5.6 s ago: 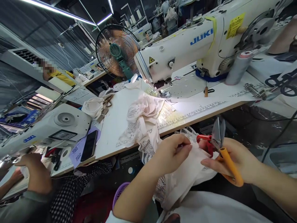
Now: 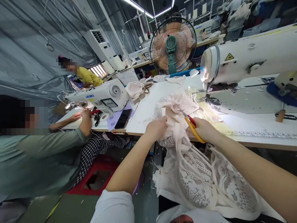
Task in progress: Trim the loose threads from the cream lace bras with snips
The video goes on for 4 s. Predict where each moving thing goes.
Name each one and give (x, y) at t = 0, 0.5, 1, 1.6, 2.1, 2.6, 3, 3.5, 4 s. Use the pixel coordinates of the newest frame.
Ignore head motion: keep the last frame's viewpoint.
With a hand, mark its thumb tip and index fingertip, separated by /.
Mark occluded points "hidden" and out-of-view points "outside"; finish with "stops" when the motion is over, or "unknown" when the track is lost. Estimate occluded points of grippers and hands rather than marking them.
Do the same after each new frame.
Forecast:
scissors with orange and red handles: (191, 125) (178, 119) (260, 151) (201, 127) (232, 160) (243, 180) (241, 169) (244, 174) (235, 157)
cream lace bra: (175, 129) (169, 131) (171, 161) (163, 149) (154, 146) (190, 177) (186, 174) (200, 177) (197, 173)
cream lace bra: (175, 104) (175, 104) (175, 104) (175, 104) (175, 104) (184, 136) (174, 119) (180, 121) (180, 121)
left hand: (165, 127)/(166, 122) (154, 126)/(154, 126) (135, 140)/(135, 132) (134, 140)/(137, 134) (123, 142)/(124, 142) (188, 152)/(190, 142) (159, 102)/(161, 106) (205, 158)/(208, 153) (198, 155)/(201, 152)
right hand: (188, 129)/(192, 128) (173, 126)/(179, 124) (229, 158)/(242, 156) (190, 136)/(197, 134) (209, 155)/(222, 156) (222, 183)/(229, 185) (220, 173)/(224, 173) (219, 182)/(226, 178) (228, 161)/(232, 167)

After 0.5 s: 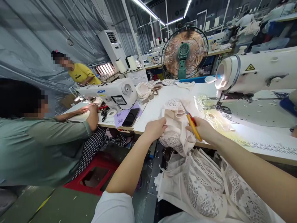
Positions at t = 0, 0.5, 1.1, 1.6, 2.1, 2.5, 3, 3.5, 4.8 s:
scissors with orange and red handles: (191, 121) (282, 160) (215, 132) (255, 165) (261, 189) (261, 177) (263, 183) (253, 164) (238, 149)
cream lace bra: (177, 133) (180, 163) (172, 150) (164, 145) (197, 182) (194, 178) (208, 183) (205, 179) (209, 180)
cream lace bra: (175, 108) (175, 108) (175, 108) (175, 108) (195, 139) (184, 122) (192, 123) stops
left hand: (165, 126)/(164, 125) (148, 136)/(147, 129) (147, 136)/(150, 131) (135, 137)/(137, 137) (198, 156)/(200, 146) (173, 103)/(173, 107) (219, 163)/(221, 159) (210, 159)/(213, 157) (209, 164)/(212, 169)
right hand: (184, 128)/(191, 127) (247, 165)/(260, 165) (203, 139)/(209, 138) (229, 158)/(243, 161) (238, 189)/(245, 193) (238, 178)/(240, 180) (235, 188)/(242, 186) (247, 167)/(248, 175) (231, 156)/(232, 161)

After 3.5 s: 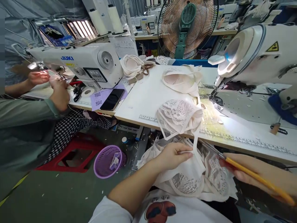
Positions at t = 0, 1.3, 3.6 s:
scissors with orange and red handles: (237, 166) (224, 148) (250, 178)
cream lace bra: (183, 168) (190, 171) (207, 177)
left hand: (194, 155)/(196, 152) (192, 163)/(194, 167) (211, 164)/(203, 166)
right hand: (232, 171)/(227, 173) (217, 156)/(214, 158) (224, 176)/(225, 173)

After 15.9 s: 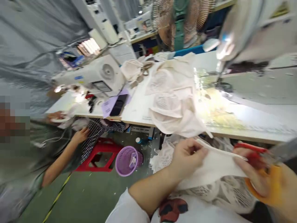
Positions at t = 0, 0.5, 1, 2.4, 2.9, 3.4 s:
scissors with orange and red handles: hidden (261, 171) (249, 174) hidden hidden (270, 192)
cream lace bra: (213, 168) (216, 169) (214, 181) (215, 177) (214, 179) (211, 178)
left hand: (214, 151)/(204, 155) (208, 153)/(204, 138) (219, 164)/(216, 166) (227, 161)/(221, 164) (231, 166)/(222, 167) (235, 167)/(222, 165)

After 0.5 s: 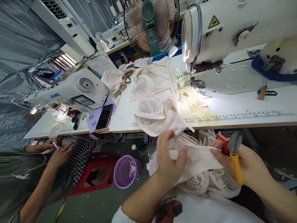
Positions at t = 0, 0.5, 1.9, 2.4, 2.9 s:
scissors with orange and red handles: (233, 155) (223, 160) hidden hidden (243, 172)
cream lace bra: (197, 162) (197, 174) (198, 170) (197, 173) (194, 172)
left hand: (187, 149)/(181, 137) (199, 157)/(198, 159) (205, 153)/(201, 157) (208, 156)/(203, 159) (209, 157)/(201, 157)
right hand: (211, 152)/(214, 153) (203, 159)/(208, 159) unknown

